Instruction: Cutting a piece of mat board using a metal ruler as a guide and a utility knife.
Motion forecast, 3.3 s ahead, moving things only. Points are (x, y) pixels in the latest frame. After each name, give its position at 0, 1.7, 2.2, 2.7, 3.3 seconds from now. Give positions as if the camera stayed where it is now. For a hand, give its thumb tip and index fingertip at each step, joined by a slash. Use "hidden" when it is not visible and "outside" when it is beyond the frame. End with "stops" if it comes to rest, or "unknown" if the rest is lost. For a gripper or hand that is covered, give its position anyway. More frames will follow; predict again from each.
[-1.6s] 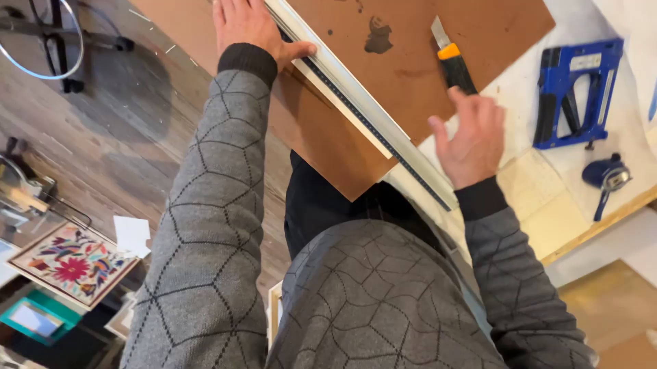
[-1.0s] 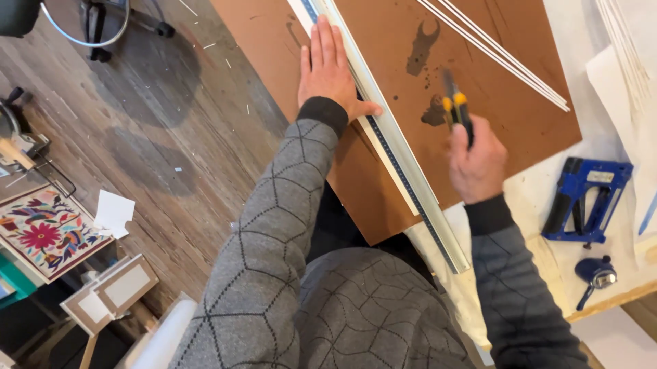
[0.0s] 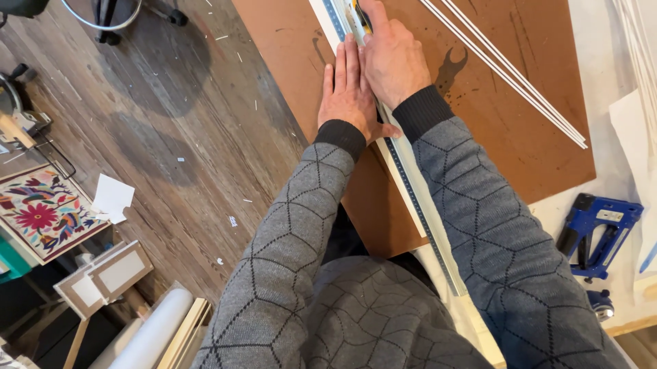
black and yellow utility knife: (360, 17) (479, 255) (486, 266) (494, 259) (389, 45)
long metal ruler: (388, 138) (414, 156) (412, 153) (410, 158) (396, 143)
left hand: (399, 136)/(357, 44) (403, 121)/(372, 78) (401, 117)/(369, 78) (401, 128)/(361, 55) (401, 135)/(364, 46)
right hand: (366, 40)/(365, 2) (475, 275)/(478, 248) (484, 290)/(487, 263) (484, 276)/(496, 254) (389, 69)/(395, 30)

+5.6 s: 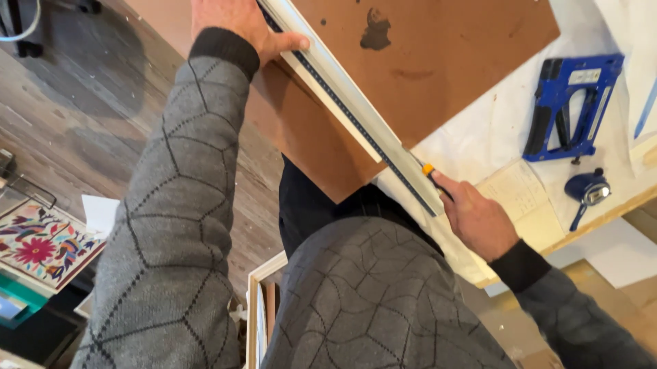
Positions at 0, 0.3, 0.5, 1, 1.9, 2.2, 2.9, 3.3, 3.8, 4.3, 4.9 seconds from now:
black and yellow utility knife: (436, 179) (420, 145) (345, 52) outside (325, 59) (383, 131) (432, 180) (441, 176) (326, 30) outside outside
long metal ruler: hidden hidden (309, 77) (303, 76) (311, 78) (320, 81) (331, 78) (329, 76) (322, 80) (311, 73) (327, 76)
right hand: (441, 206)/(439, 178) (422, 166)/(424, 137) (352, 79)/(346, 42) outside (334, 87)/(324, 53) (389, 155)/(384, 124) (439, 204)/(434, 176) (442, 197)/(443, 168) (334, 57)/(326, 16) outside (305, 32)/outside

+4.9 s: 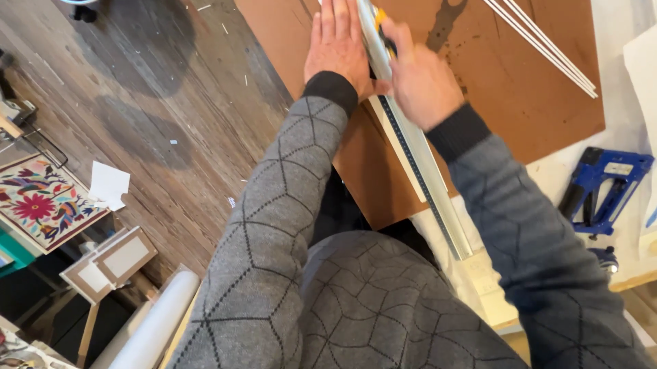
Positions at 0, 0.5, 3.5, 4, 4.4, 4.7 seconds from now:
black and yellow utility knife: (386, 33) (451, 170) (442, 141) (436, 138) (437, 134) (420, 79)
left hand: (389, 89)/outside (390, 77)/(351, 30) unknown
right hand: (390, 65)/(390, 29) (452, 194)/(454, 166) (442, 161)/(450, 133) (437, 157)/(445, 127) (437, 152)/(446, 123) (420, 103)/(428, 66)

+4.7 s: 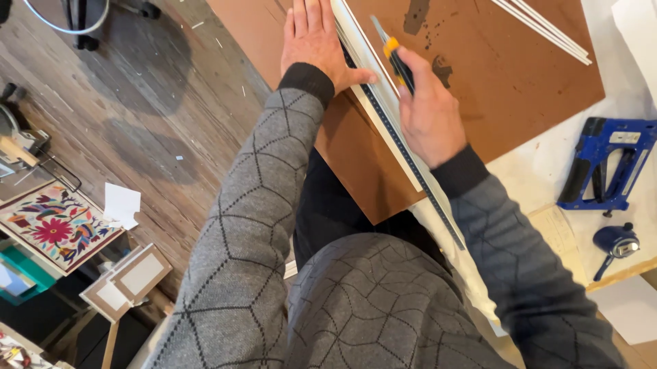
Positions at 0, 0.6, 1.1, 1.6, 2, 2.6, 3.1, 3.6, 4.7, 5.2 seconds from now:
black and yellow utility knife: (399, 64) outside outside outside outside (370, 52) (413, 68) (504, 123) (518, 137) (518, 137)
long metal ruler: (377, 98) (368, 84) (365, 83) (368, 90) (367, 90) (366, 89) (372, 90) (375, 94) (400, 104) (407, 115)
long white mat board piece: (362, 97) (362, 97) (362, 97) (362, 97) (362, 97) (362, 97) (362, 97) (362, 97) (381, 106) (387, 117)
thin white mat board strip: (383, 72) hidden hidden hidden hidden (351, 23) (458, 20) (458, 20) hidden hidden
left hand: (376, 79)/outside (375, 83)/outside (376, 84)/outside (370, 81)/(319, 1) (371, 83)/outside (367, 84)/outside (372, 83)/outside (372, 79)/outside (334, 24)/outside (336, 21)/outside
right hand: (402, 87)/(405, 49) outside outside outside outside (374, 78)/(372, 37) (418, 92)/(428, 50) (481, 132)/(506, 123) (437, 205)/(469, 197) (439, 204)/(467, 200)

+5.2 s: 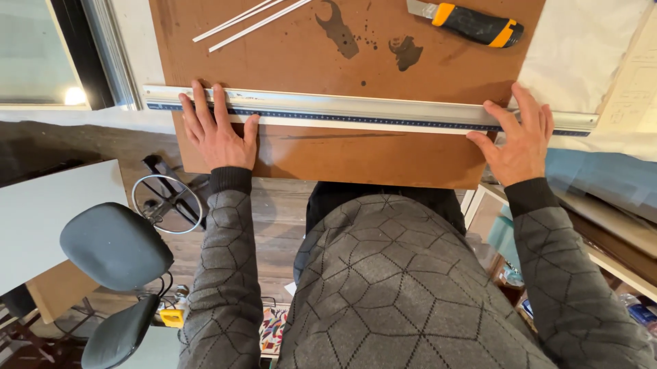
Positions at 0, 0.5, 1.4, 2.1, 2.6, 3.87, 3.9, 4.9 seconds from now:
left hand: (257, 113)/(218, 86) (262, 113)/(227, 85) (254, 115)/(191, 87) (255, 114)/(201, 90) (255, 115)/(219, 92) (251, 125)/(224, 100) stops
right hand: (469, 137)/(490, 111) (470, 139)/(490, 114) (489, 141)/(513, 119) (490, 140)/(513, 119) (488, 140)/(513, 118) (494, 136)/(515, 110) (494, 136)/(515, 111) (494, 134)/(502, 117)

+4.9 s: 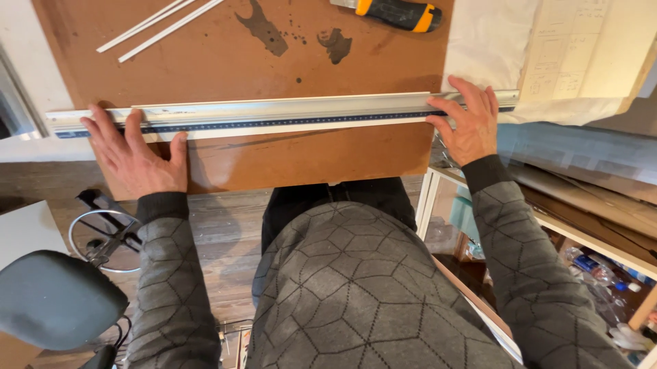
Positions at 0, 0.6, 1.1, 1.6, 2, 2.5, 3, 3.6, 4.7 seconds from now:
black and yellow utility knife: (388, 10) (388, 10) (388, 10) (388, 10) (388, 10) (388, 10) (361, 9) (188, 97) (213, 96)
long metal ruler: (303, 113) (304, 112) (300, 110) (286, 102) (302, 101) (326, 100) (317, 104) (305, 111) (309, 110)
left hand: (182, 140)/(143, 119) (193, 131)/(146, 109) (192, 130)/(147, 109) (222, 122)/(190, 98) (290, 96)/(217, 97) (291, 98)/(209, 100) (301, 98)/(207, 104) (303, 108)/(210, 107) (295, 106)/(208, 104)
right hand: (428, 120)/(433, 102) (444, 123)/(452, 110) (436, 123)/(441, 109) (377, 109)/(359, 95) (341, 108)/(315, 95) (387, 92)/(364, 80) (381, 25)/outside (218, 98)/(187, 85) (247, 98)/(218, 87)

